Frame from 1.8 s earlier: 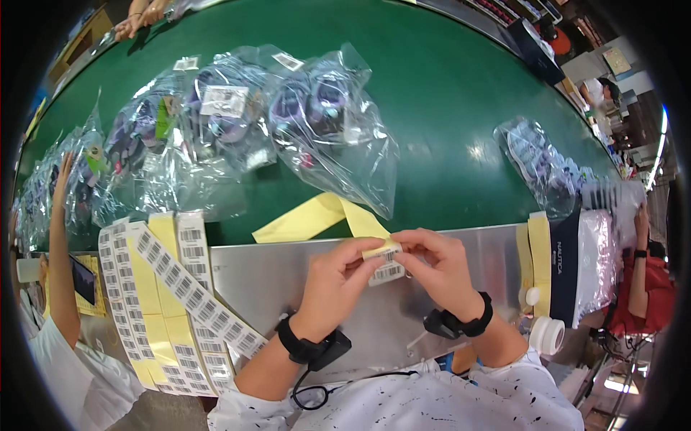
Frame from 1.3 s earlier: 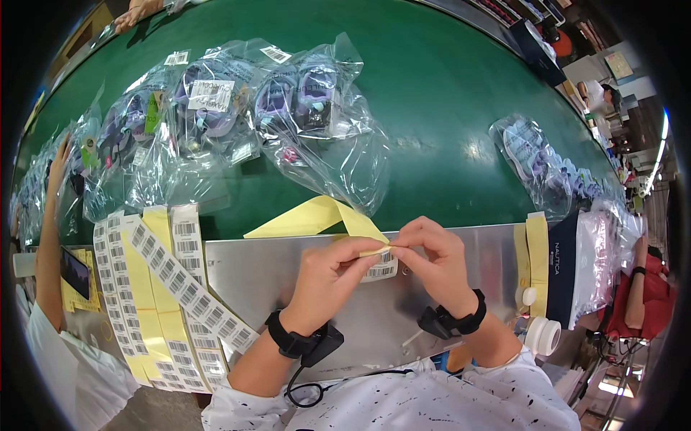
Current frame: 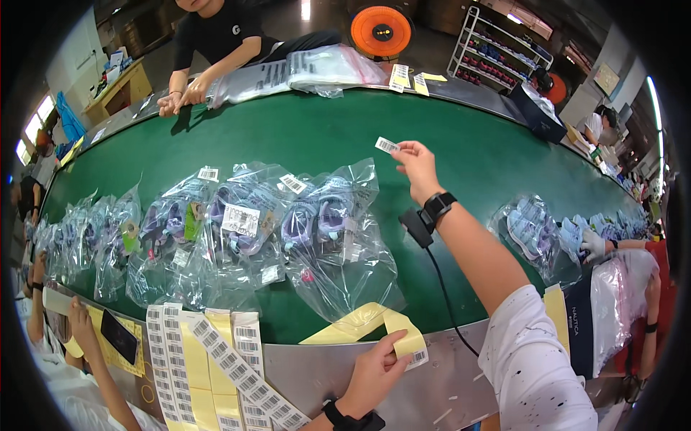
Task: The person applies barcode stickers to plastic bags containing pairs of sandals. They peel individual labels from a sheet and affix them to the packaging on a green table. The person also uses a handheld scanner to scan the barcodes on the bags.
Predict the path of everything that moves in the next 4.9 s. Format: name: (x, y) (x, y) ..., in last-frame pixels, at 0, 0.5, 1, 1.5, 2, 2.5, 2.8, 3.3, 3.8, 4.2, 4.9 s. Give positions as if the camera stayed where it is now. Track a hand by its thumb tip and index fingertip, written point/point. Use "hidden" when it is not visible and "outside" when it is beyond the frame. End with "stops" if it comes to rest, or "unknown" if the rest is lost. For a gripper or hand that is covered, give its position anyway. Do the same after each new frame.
yellow label backing strip: (374, 316) (377, 315) (378, 313) (373, 311) (375, 309) (357, 301) (383, 324) (391, 322) (392, 316) (383, 318) (382, 319)
clear bag of blue-purple sandals: (529, 233) (529, 233) (529, 233) (529, 233) (506, 234) (377, 243) stops
small white barcode sticker: (387, 145) (348, 165) (346, 173) (341, 178) stops
small white barcode sticker: (417, 358) (420, 357) (422, 355) (422, 354) (429, 343) (420, 340) (449, 358) (456, 357) (445, 342) (445, 345) (451, 345)
left hand: (410, 358)/(404, 334) (411, 357)/(406, 334) (412, 358)/(408, 334) (412, 354)/(405, 327) (410, 342)/(408, 326) (405, 335)/(404, 322) (435, 354)/(440, 342) (438, 352)/(446, 343) (431, 340)/(433, 327) (432, 343)/(434, 330) (437, 335)/(439, 324)
right hand: (389, 154)/(393, 145) (350, 161)/(353, 162) (352, 170)/(354, 169) (425, 178)/(424, 168) (512, 209)/(513, 207) (428, 317)/(426, 307) (451, 348)/(446, 338) (457, 349)/(450, 344) (452, 336)/(451, 321) (447, 337)/(449, 330) (449, 330)/(449, 325)

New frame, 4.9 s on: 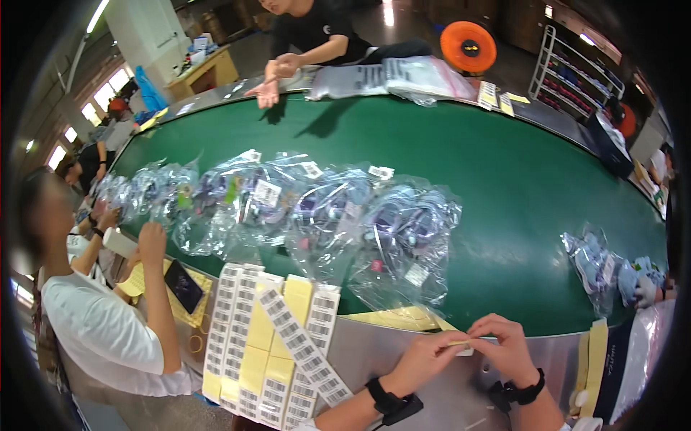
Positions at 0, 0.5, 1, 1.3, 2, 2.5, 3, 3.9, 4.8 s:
yellow label backing strip: (412, 318) (413, 314) (411, 299) (411, 298) (409, 299) (409, 297) (407, 298) (389, 283) (397, 378)
long white strip of barcode labels: (301, 349) (301, 349) (301, 349) (301, 349) (301, 349) (301, 349) (301, 349) (301, 349) (298, 384)
small white barcode sticker: (462, 349) (453, 339) (476, 290) (462, 204) (462, 177) (428, 186) (417, 191) (356, 184) (356, 184)
left hand: (460, 345)/(464, 335) (459, 341)/(460, 323) (448, 341)/(454, 315) (450, 340)/(454, 315) (449, 338)/(452, 315) (449, 338)/(452, 315) (449, 338)/(453, 316) (429, 309)/(440, 297) (511, 366)/(519, 356)
right hand: (472, 343)/(474, 338) (471, 339)/(474, 337) (498, 285)/(499, 284) (467, 202)/(464, 201) (447, 199)/(456, 187) (428, 187)/(428, 188) (416, 193)/(427, 188) (475, 324)/(474, 327) (357, 397)/(351, 392)

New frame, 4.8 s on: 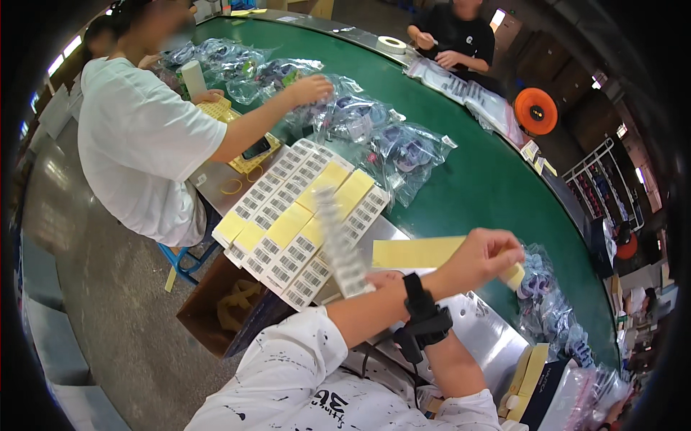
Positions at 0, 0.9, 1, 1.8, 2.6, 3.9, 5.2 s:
yellow label backing strip: (443, 252) (342, 318) (247, 298) hidden hidden hidden hidden
long white strip of barcode labels: (340, 246) (254, 276) (254, 276) (226, 289) (468, 313) (455, 302) (444, 304)
small white barcode sticker: hidden hidden hidden hidden (550, 268) (492, 254) (477, 251)
left hand: (519, 257)/(520, 262) (294, 339)/(284, 341) (201, 310)/(205, 317) (239, 299)/(252, 301) (468, 253)/(474, 270) (470, 267)/(473, 259) (448, 267)/(452, 257)
right hand: (373, 282)/(363, 281) (344, 318)/(331, 305) (341, 317)/(330, 308) (340, 317)/(329, 314) (496, 273)/(489, 270) (471, 281)/(471, 288) (464, 265)/(466, 263)

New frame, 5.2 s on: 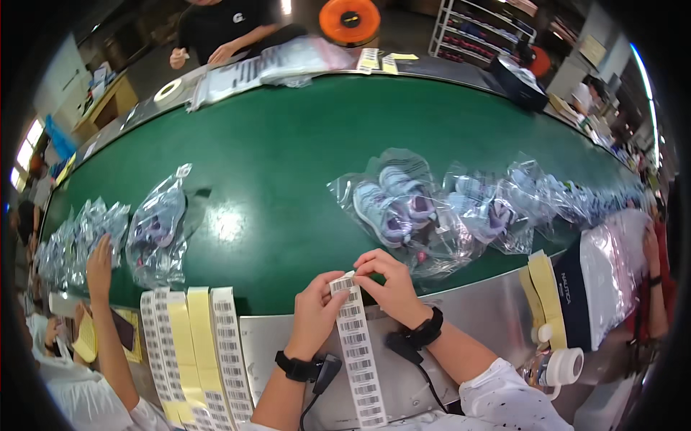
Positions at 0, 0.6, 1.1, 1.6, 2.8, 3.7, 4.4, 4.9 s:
long white strip of barcode labels: (358, 356) (381, 364) (359, 360) (360, 353) (367, 355) (364, 350) (383, 354) (364, 341)
clear bag of blue-purple sandals: (394, 207) (376, 212) (261, 227) stops
small white barcode sticker: (343, 283) (416, 183) (367, 145) (337, 150) (264, 168) stops
small white barcode sticker: hidden hidden hidden hidden hidden (347, 303) (368, 296) (340, 306)
left hand: (348, 293)/(345, 276) (358, 307)/(362, 293) (337, 294)/(345, 291) (343, 303)/(348, 294) (349, 297)/(356, 290) (334, 288)/(339, 278) (363, 303)/(363, 287) (364, 305)/(360, 287)
right hand: (360, 280)/(362, 275) (397, 208)/(425, 182) (381, 155)/(388, 148) (345, 151)/(340, 158) (418, 164)/(414, 150) (381, 249)/(388, 222) (382, 291)/(382, 288) (375, 296)/(379, 294)

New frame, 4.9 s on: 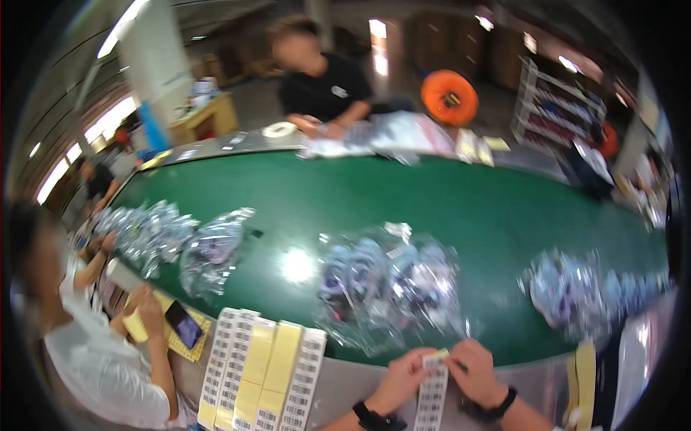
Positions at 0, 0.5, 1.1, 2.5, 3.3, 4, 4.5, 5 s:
long white strip of barcode labels: (431, 399) (449, 370) (436, 402) (447, 405) (448, 393) (453, 393) (457, 412) (467, 408)
clear bag of blue-purple sandals: (564, 291) (564, 291) (564, 291) (564, 291) (518, 296) (477, 286) stops
small white barcode sticker: (434, 361) (432, 331) (478, 222) (470, 244) (454, 245) stops
small white barcode sticker: hidden hidden hidden hidden hidden (465, 371) (474, 365) (509, 335)
left hand: (441, 367)/(442, 351) (442, 358)/(441, 337) (428, 357)/(431, 340) (435, 356)/(438, 341) (451, 363)/(459, 363) (455, 363)/(460, 353) (457, 370)/(460, 359) (465, 373)/(466, 352)
right hand: (456, 361)/(461, 360) (492, 307)/(495, 306) (454, 240)/(464, 229) (461, 247)/(475, 241) (515, 305)/(524, 293) (468, 374)/(468, 374) (481, 366)/(483, 363) (510, 338)/(512, 335)

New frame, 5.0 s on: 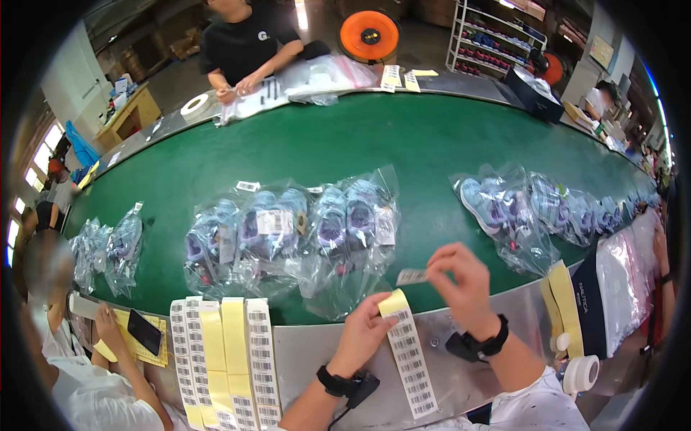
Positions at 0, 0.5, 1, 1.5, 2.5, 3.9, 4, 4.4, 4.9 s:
long white strip of barcode labels: (410, 358) (408, 340) (410, 357) (409, 358) (410, 356) (424, 350) (425, 349) stops
clear bag of blue-purple sandals: (502, 210) (502, 210) (502, 210) (502, 210) (433, 216) (371, 220) stops
small white barcode sticker: (411, 277) (390, 150) (400, 149) (370, 176) (328, 184) stops
small white barcode sticker: hidden hidden hidden hidden (403, 318) (447, 222) (444, 173) (405, 170) (395, 172)
left hand: (395, 320)/(390, 296) (400, 316)/(397, 297) (394, 318)/(393, 299) (394, 318)/(394, 299) (398, 317)/(391, 290) (411, 327)/(403, 302) (414, 326)/(405, 300) stops
right hand: (430, 275)/(430, 271) (393, 185)/(399, 162) (398, 170)/(403, 156) (374, 174)/(377, 174) (446, 208)/(454, 195) (453, 221)/(455, 219) (450, 174)/(450, 175) (408, 165)/(408, 168) (400, 169)/(399, 169)

